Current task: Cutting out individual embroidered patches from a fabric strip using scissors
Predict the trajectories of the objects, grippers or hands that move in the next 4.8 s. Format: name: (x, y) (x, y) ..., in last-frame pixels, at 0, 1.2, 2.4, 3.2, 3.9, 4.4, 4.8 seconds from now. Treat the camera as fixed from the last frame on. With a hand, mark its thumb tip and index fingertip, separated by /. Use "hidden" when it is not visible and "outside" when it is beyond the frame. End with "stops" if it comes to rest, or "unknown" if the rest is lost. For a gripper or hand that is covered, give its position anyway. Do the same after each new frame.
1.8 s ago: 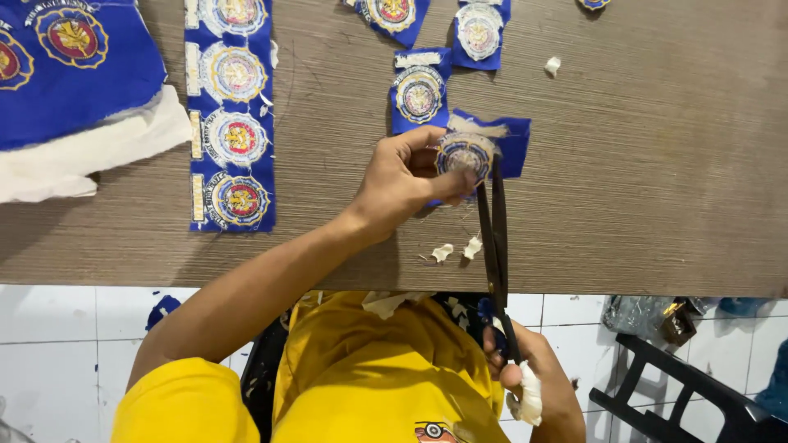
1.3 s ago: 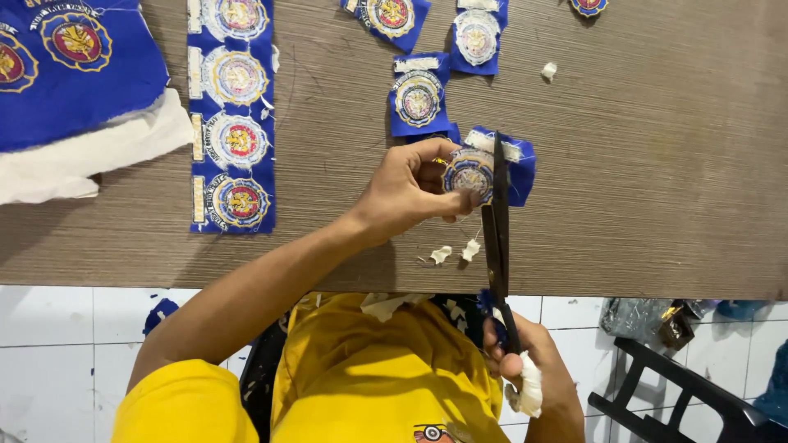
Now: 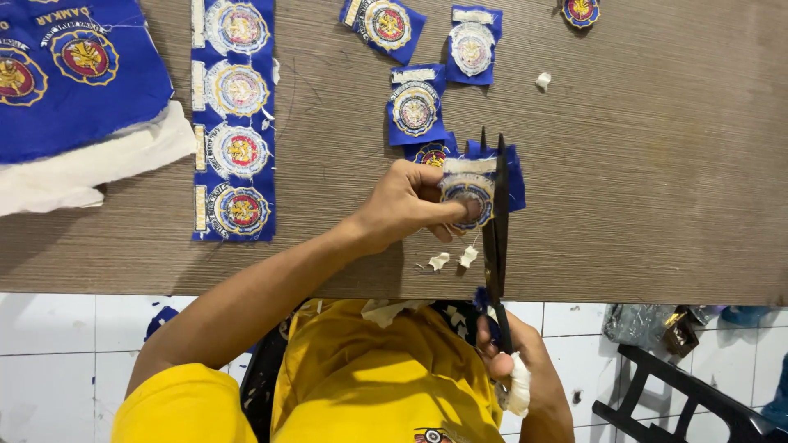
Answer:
embroidered patch on blue fabric: (475, 193) (472, 200) (477, 213) (477, 213) (475, 214) (470, 208) (467, 212)
left hand: (471, 212)/(471, 206) (469, 220)/(462, 220) (478, 228)/(460, 234) (480, 225)/(451, 238) (479, 226)/(444, 238) (474, 211)/(439, 219) (471, 214)/(461, 221)
right hand: (507, 363)/(484, 342) (506, 354)/(493, 351) (508, 364)/(487, 349) (508, 372)/(485, 356) (502, 370)/(485, 355) (502, 330)/(494, 353) (495, 350)/(496, 353)

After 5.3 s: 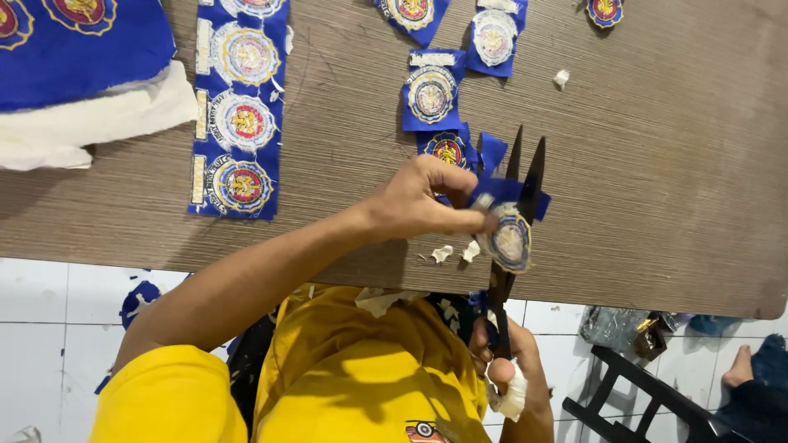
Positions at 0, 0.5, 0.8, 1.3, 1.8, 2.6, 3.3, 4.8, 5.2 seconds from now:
large black scissors: (501, 276) (490, 274) (490, 276) (487, 286) (487, 291) (488, 288) (479, 279) (490, 278) (483, 274)
embroidered patch on blue fabric: (506, 226) (503, 229) (500, 232) (503, 242) (502, 251) (498, 250) (501, 241) (527, 237) (517, 238)
left hand: (495, 224)/(480, 222) (491, 248)/(472, 252) (491, 249)/(463, 251) (490, 258)/(469, 257) (489, 237)/(465, 241) (489, 238)/(472, 243) (489, 239)/(455, 243) (498, 221)/(477, 225) (493, 220)/(477, 227)
right hand: (505, 370)/(481, 344) (494, 366)/(471, 344) (491, 363)/(472, 343) (506, 376)/(471, 348) (509, 381)/(463, 339) (502, 373)/(472, 340) (487, 367)/(458, 338) (524, 364)/(478, 331) (513, 362)/(466, 335)

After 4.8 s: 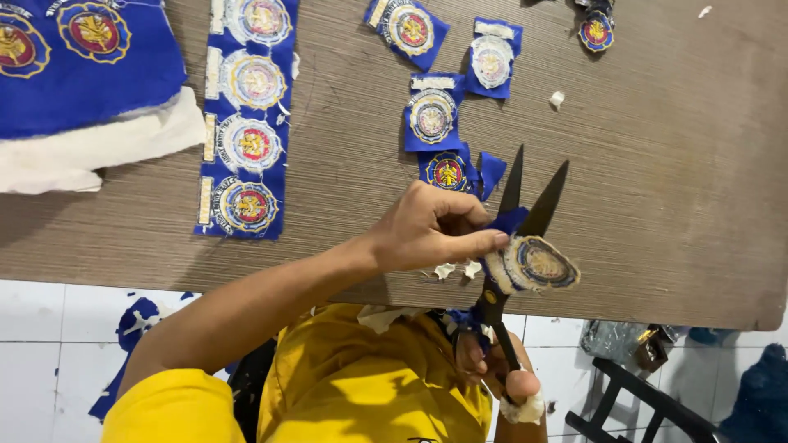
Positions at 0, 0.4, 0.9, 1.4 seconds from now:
large black scissors: (494, 297) (486, 292) (487, 295) (500, 277)
embroidered patch on blue fabric: (529, 257) (520, 258) (516, 255) (521, 235)
right hand: (530, 382)/(483, 350) (519, 380)/(471, 354) (510, 376)/(474, 351) (503, 355)/(479, 345)

